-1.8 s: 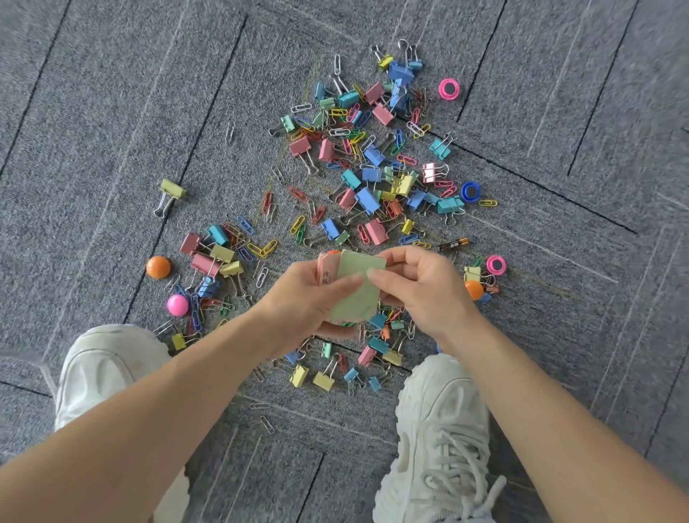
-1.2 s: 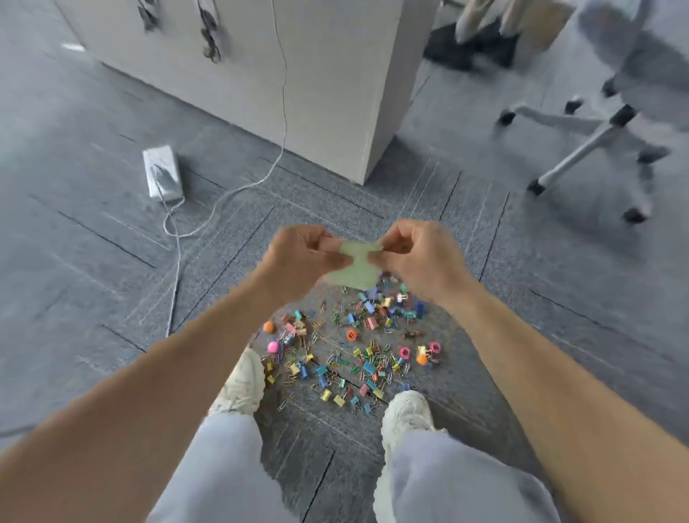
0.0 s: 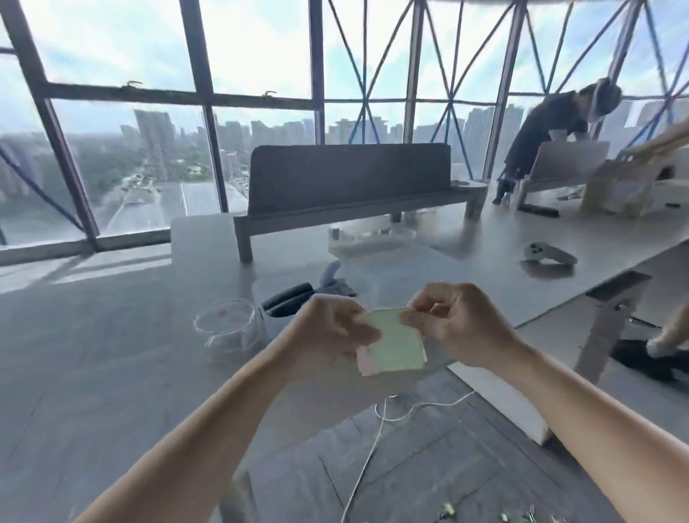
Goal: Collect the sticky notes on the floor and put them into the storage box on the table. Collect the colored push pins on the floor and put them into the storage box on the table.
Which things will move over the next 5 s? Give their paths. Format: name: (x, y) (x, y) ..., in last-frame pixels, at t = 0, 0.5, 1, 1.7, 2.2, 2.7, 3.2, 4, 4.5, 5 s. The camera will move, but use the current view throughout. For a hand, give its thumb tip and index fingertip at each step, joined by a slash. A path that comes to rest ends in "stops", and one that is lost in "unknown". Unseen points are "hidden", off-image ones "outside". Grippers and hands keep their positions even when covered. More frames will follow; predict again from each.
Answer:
stack of sticky notes: (390, 342) (348, 263) (339, 306) (331, 308) hidden hidden hidden hidden hidden hidden
right hand: (397, 318)/(410, 324) (348, 247)/(355, 245) (340, 295)/(344, 295) (344, 293)/(356, 300) (446, 304)/(460, 325) outside outside outside outside outside

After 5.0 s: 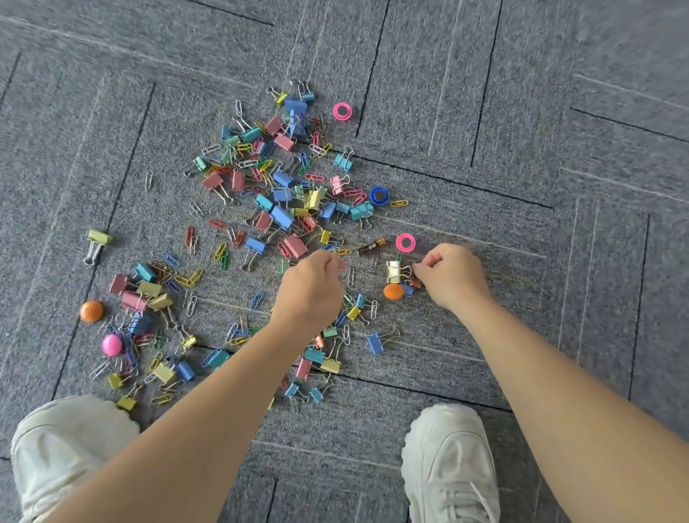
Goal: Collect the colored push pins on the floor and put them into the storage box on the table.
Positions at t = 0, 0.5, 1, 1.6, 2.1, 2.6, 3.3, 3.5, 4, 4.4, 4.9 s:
round pink push pin: (406, 243) (384, 223) (397, 197) (348, 145) hidden hidden hidden hidden hidden hidden hidden
round blue push pin: (378, 195) (378, 195) (378, 195) (371, 172) hidden hidden hidden hidden hidden hidden (268, 298)
round pink push pin: (342, 111) (342, 111) (342, 111) (342, 111) (342, 108) (199, 202) hidden hidden hidden hidden hidden
round orange push pin: (91, 312) (91, 312) (91, 312) (91, 312) (91, 312) (91, 312) (91, 312) (90, 309) (38, 335) (73, 340) hidden
round pink push pin: (112, 345) (112, 345) (112, 345) (112, 345) (112, 345) (112, 345) (112, 345) (112, 345) (108, 350) (134, 314) (251, 271)
left hand: (328, 255)/(339, 261) (340, 258)/(334, 288) (339, 250)/(335, 273) (307, 238)/(302, 213) (273, 224)/(270, 210) (167, 194)/(202, 208) (92, 311)/(67, 310) (97, 307)/(84, 310) (31, 357)/(25, 328) (91, 320)/(74, 332) (171, 275)/(167, 291)
right hand: (416, 261)/(424, 266) (379, 230)/(391, 210) (404, 208)/(401, 200) (365, 167)/(371, 171) (330, 105)/(347, 105) (191, 189)/(202, 199) (157, 293)/(161, 306) (161, 289)/(161, 303) (109, 333)/(101, 334) (125, 306)/(128, 329) (240, 277)/(241, 282)

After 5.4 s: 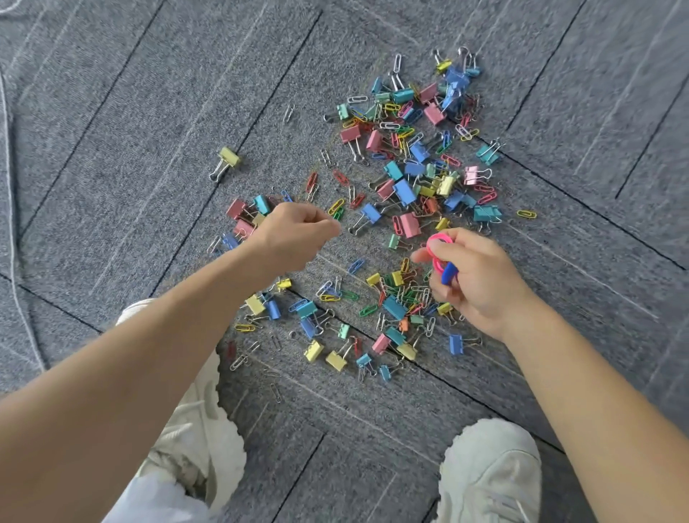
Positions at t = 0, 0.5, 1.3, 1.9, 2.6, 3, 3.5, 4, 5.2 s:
round blue push pin: (449, 274) (453, 290) (429, 312) (428, 307) (446, 258) hidden hidden hidden hidden
round pink push pin: (439, 245) (440, 266) hidden hidden hidden hidden hidden hidden hidden
left hand: (341, 227)/(335, 239) (394, 263)/(383, 274) (423, 291)/(434, 287) (393, 247)/(385, 253) (220, 324)/(159, 321) unknown
right hand: (430, 243)/(429, 251) (438, 253)/(428, 259) (458, 240)/(407, 294) (413, 260)/(408, 290) (421, 307)/(422, 295) unknown

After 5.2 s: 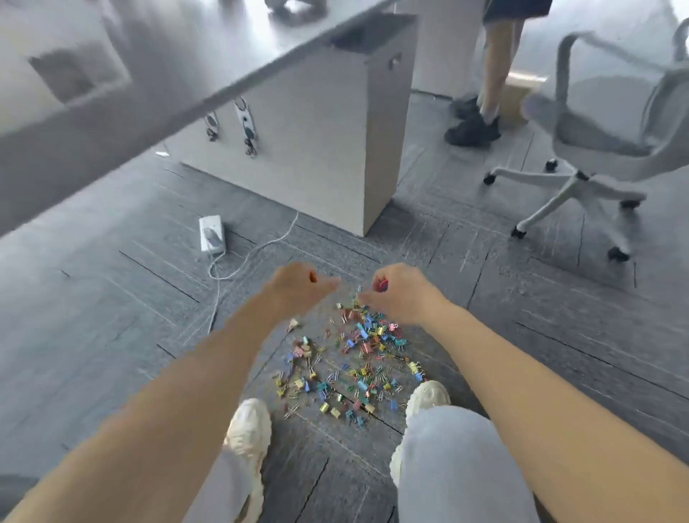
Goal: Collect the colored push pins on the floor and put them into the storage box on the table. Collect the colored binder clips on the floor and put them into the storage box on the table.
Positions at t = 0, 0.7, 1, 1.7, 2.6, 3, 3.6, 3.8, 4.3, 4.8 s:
pale yellow binder clip: (413, 368) (413, 368) (413, 368) (413, 368) (413, 368) (413, 368) (422, 363) (426, 361) (434, 356) (436, 362)
left hand: (337, 279)/(311, 293) outside outside outside (311, 379)/(301, 386) (353, 332)/(335, 348) (377, 338)/(366, 329) (376, 348)/(371, 340) (392, 363)/(392, 355) (389, 383)/(389, 381)
right hand: (361, 293)/(376, 302) outside outside outside (363, 388)/(358, 381) (425, 344)/(423, 346) (398, 352)/(402, 349) (409, 360)/(415, 358) (439, 355)/(436, 353) (412, 373)/(418, 372)

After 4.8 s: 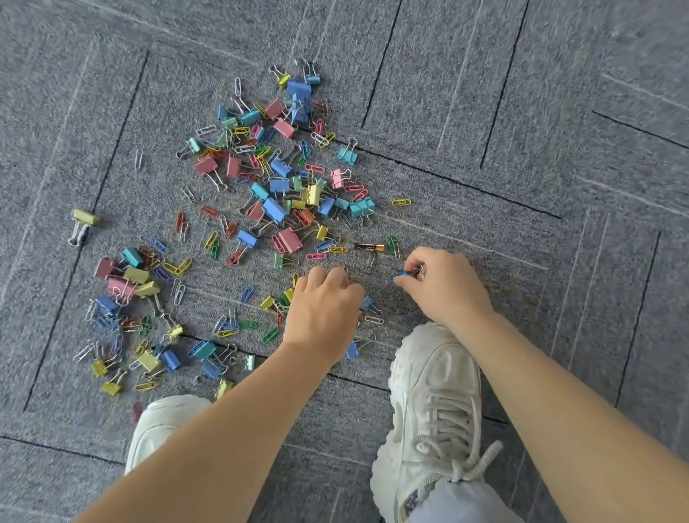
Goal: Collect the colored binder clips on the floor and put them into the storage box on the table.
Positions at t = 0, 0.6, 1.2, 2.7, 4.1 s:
pale yellow binder clip: (456, 258) (460, 271) hidden (442, 287) (364, 302)
small blue binder clip: (407, 274) (409, 241) (419, 228) (455, 289) (375, 314)
left hand: (350, 306)/(350, 301) (368, 307)/(360, 310) (325, 309)/(328, 298) (364, 329)/(353, 328) (311, 326)/(278, 313)
right hand: (394, 275)/(406, 270) (442, 258)/(446, 257) (393, 219)/(405, 228) (440, 273)/(444, 259) (375, 298)/(366, 292)

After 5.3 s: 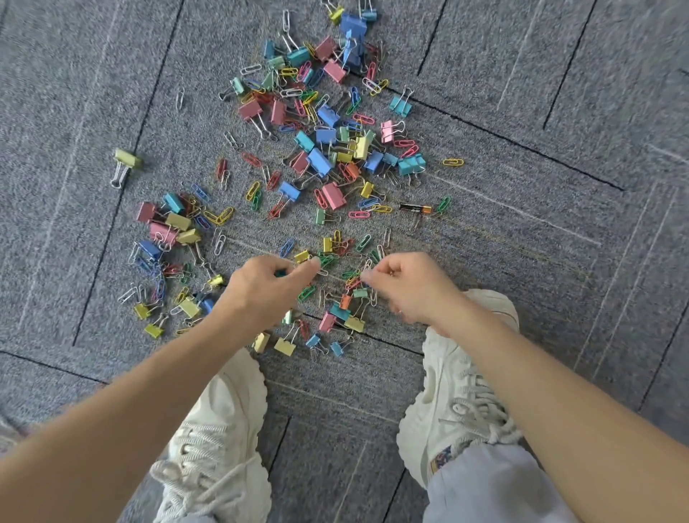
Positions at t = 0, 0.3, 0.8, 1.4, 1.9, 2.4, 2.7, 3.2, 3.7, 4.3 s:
small blue binder clip: hidden hidden (408, 307) hidden hidden (429, 266) (425, 267) (433, 256) (446, 229) hidden
large teal binder clip: (280, 274) (262, 260) hidden hidden hidden hidden hidden hidden hidden hidden
small green binder clip: (361, 292) (377, 292) (409, 290) hidden hidden hidden hidden hidden hidden hidden
small yellow binder clip: (327, 244) (327, 244) (327, 244) (327, 245) (342, 228) (421, 222) (413, 219) (431, 229) hidden hidden
left hand: (315, 262)/(295, 294) (296, 250)/(278, 273) (312, 259)/(302, 250) (274, 234)/(290, 238) (294, 209)/(292, 232) (306, 203)/(308, 197) (320, 204)/(330, 214) (314, 198)/(318, 196) (339, 215)/(319, 214) (338, 224)/(317, 223)
right hand: (363, 274)/(373, 287) (343, 284)/(370, 283) (392, 290)/(395, 278) (332, 235)/(326, 233) (337, 235)/(349, 246) (415, 240)/(422, 227) (412, 235)/(411, 225) (417, 209)/(428, 223) (427, 171)/(441, 195) (397, 176)/(433, 185)

